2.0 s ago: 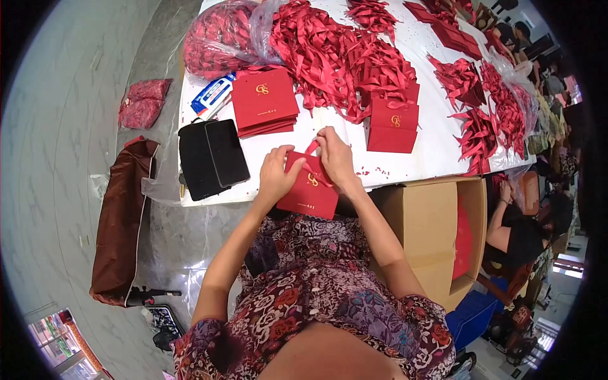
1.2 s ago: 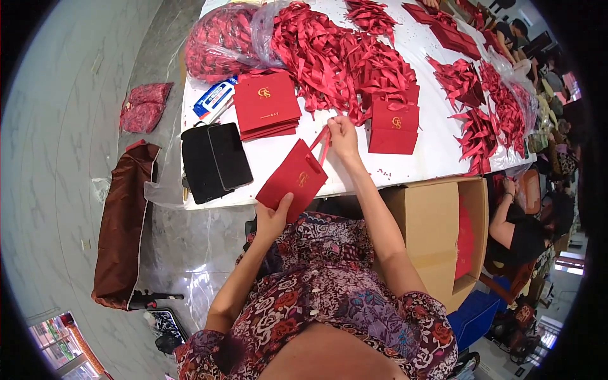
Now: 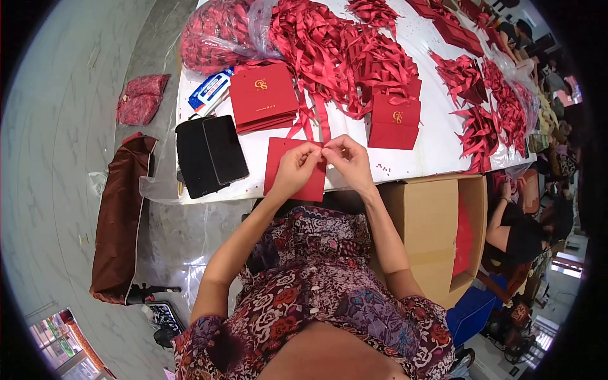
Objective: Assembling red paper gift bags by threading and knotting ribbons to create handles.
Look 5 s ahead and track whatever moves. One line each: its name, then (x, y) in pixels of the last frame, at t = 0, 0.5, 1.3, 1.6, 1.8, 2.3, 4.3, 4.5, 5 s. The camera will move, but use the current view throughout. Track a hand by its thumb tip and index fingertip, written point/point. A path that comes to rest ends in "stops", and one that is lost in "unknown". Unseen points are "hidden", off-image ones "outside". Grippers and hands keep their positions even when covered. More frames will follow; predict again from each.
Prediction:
red satin ribbon: (322, 119) (315, 149) (344, 197) (336, 198) (323, 162) (317, 157) (323, 151) (324, 148) (328, 149)
left hand: (319, 153)/(324, 153) (297, 154)/(298, 138) (299, 157)/(302, 139) (302, 157)/(304, 141) (302, 158)/(304, 143) (301, 162)/(307, 152) (303, 169)/(302, 162) (304, 162)/(303, 159) (296, 162)/(296, 158)
right hand: (325, 152)/(328, 151) (339, 179)/(338, 178) (364, 243)/(365, 235) (324, 162)/(325, 157) (316, 154)/(321, 151) (311, 156)/(321, 148) (337, 156)/(345, 153) (309, 179)/(312, 172) (300, 177)/(302, 170)

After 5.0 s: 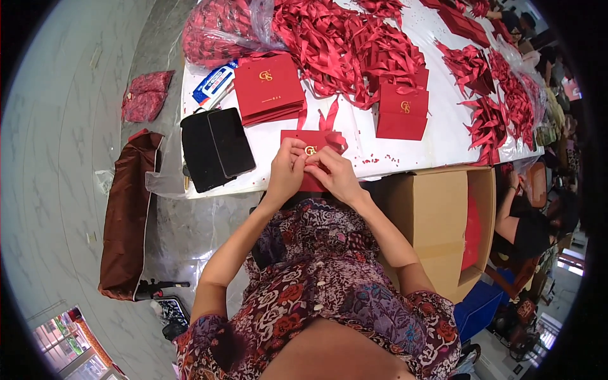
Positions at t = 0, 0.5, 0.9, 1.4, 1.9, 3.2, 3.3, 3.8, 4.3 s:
red paper gift bag: (310, 161) (307, 164) (310, 167) (313, 169) (317, 170) stops
red satin ribbon: (336, 141) (340, 138) (343, 141) (348, 144) (312, 150) (334, 159) (334, 160) (331, 165) (326, 162)
left hand: (305, 154)/(304, 149) (294, 145)/(290, 128) (300, 149)/(295, 134) (303, 147)/(302, 137) (297, 145)/(296, 140) (304, 142)/(298, 141) (307, 135)/(298, 134) (303, 130)/(298, 128) (315, 132)/(312, 131)
right hand: (309, 169)/(310, 162) (311, 147)/(315, 144) (308, 147)/(313, 143) (308, 145)/(316, 144) (314, 140)/(320, 138) (335, 126)/(343, 129) (327, 134)/(338, 134) (320, 128)/(323, 128) (320, 125)/(319, 124)

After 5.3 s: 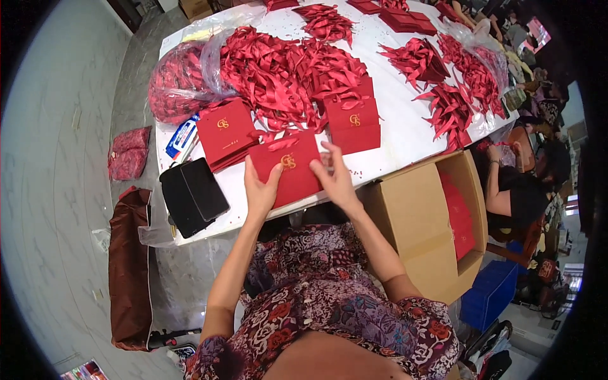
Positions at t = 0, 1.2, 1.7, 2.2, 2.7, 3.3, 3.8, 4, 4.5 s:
red paper gift bag: (287, 168) (360, 126) stops
red paper gift bag: (226, 131) (225, 131) (240, 151) (276, 186) (275, 188) (284, 188) (285, 192) (288, 193) (278, 194)
red satin ribbon: hidden hidden (290, 125) (268, 143) (297, 156) (295, 167) (293, 168) (288, 168) (306, 195)
left hand: (280, 163)/(266, 150) (251, 154)/(245, 134) (252, 175)/(256, 159) (293, 179)/(290, 165) (302, 176)/(302, 171) (282, 173)/(276, 156) (285, 174)/(283, 166) (284, 172)/(283, 164) (289, 179)/(293, 174)
right hand: (313, 164)/(322, 145) (335, 140)/(336, 129) (293, 133)/(296, 128) (306, 167)/(306, 167) (341, 160)/(338, 159) (297, 166)/(297, 162) (293, 169)/(296, 164) (292, 168)/(295, 163) (299, 173)/(302, 179)

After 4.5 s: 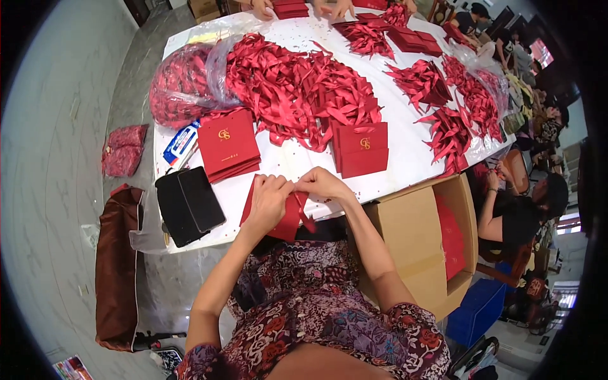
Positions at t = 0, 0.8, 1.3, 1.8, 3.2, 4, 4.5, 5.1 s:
red paper gift bag: (275, 208) (279, 205) (278, 198) (278, 198) (291, 202) (301, 195) (307, 196) (297, 214)
red satin ribbon: (303, 211) (299, 196) (307, 189) (298, 183) (282, 183) (285, 184) (287, 180) (302, 222)
left hand: (288, 194)/(292, 189) (283, 182)/(275, 177) (309, 204)/(310, 201) (287, 190)/(293, 189) (271, 188)/(269, 178) (274, 183)/(272, 180) (276, 182)/(275, 178) (288, 191)/(287, 186)
right hand: (297, 188)/(299, 195) (310, 212)/(318, 211) (306, 176)/(308, 180) (303, 206)/(297, 197) (279, 184)/(283, 183) (281, 183)/(285, 183) (284, 184)/(294, 177) (293, 183)/(297, 186)

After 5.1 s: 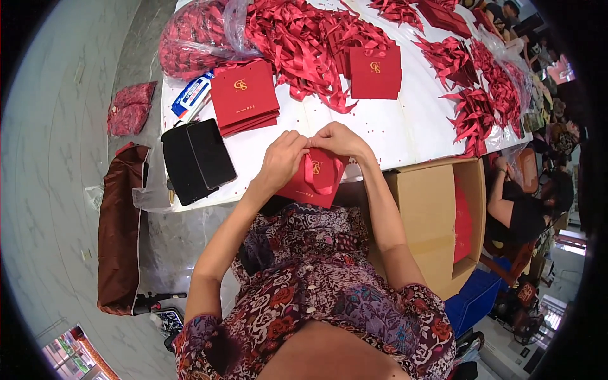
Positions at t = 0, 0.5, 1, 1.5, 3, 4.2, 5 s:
red paper gift bag: (313, 176) (307, 174) (307, 173) (308, 175) (297, 164) (311, 172) (305, 179)
red satin ribbon: (317, 185) (306, 177) (316, 174) (319, 171) (337, 126) (315, 120) (315, 120)
red satin ribbon: hidden hidden hidden hidden hidden (345, 129) (314, 132)
left hand: (306, 150)/(305, 145) (304, 147)/(306, 143) (295, 145)/(290, 141) (298, 133)/(290, 131) (291, 170)/(289, 158) (315, 157)/(313, 139) (303, 153)/(304, 144)
right hand: (310, 142)/(314, 146) (305, 138)/(305, 141) (309, 124)/(313, 127) (322, 124)/(331, 127) (348, 107)/(344, 113) (331, 150)/(333, 148) (314, 150)/(321, 144)

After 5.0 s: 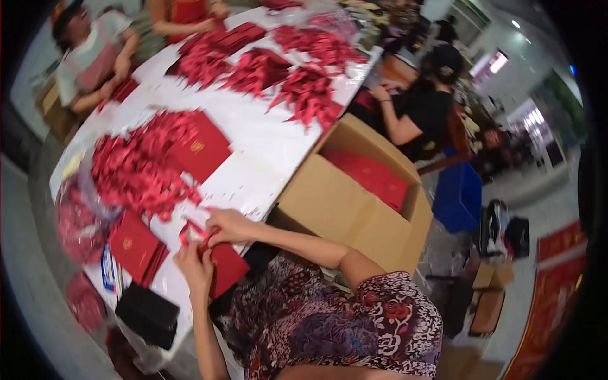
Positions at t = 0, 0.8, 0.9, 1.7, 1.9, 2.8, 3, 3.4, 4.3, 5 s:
red paper gift bag: (223, 268) (213, 260) (213, 260) (225, 270) (232, 268) (207, 262) (207, 262) (207, 262) (210, 262) (217, 262)
red satin ribbon: (199, 231) (186, 229) (185, 229) (195, 238) (208, 235) (208, 234) (216, 237) (212, 227) (216, 219) (220, 215)
left hand: (206, 252)/(200, 246) (199, 238)/(192, 235) (199, 238)/(192, 235) (199, 243)/(197, 238) (217, 245)/(209, 237) (204, 260)/(204, 257) (198, 264)/(201, 262) (195, 261)/(202, 255) (204, 268)/(184, 259) (196, 253)/(190, 247)
right hand: (211, 243)/(212, 234) (195, 226)/(203, 225) (194, 224)/(203, 224) (184, 228)/(184, 223) (199, 217)/(196, 216) (208, 197)/(207, 193) (226, 212)/(225, 208) (198, 267)/(192, 260) (203, 252)/(205, 248) (203, 249)/(208, 245)

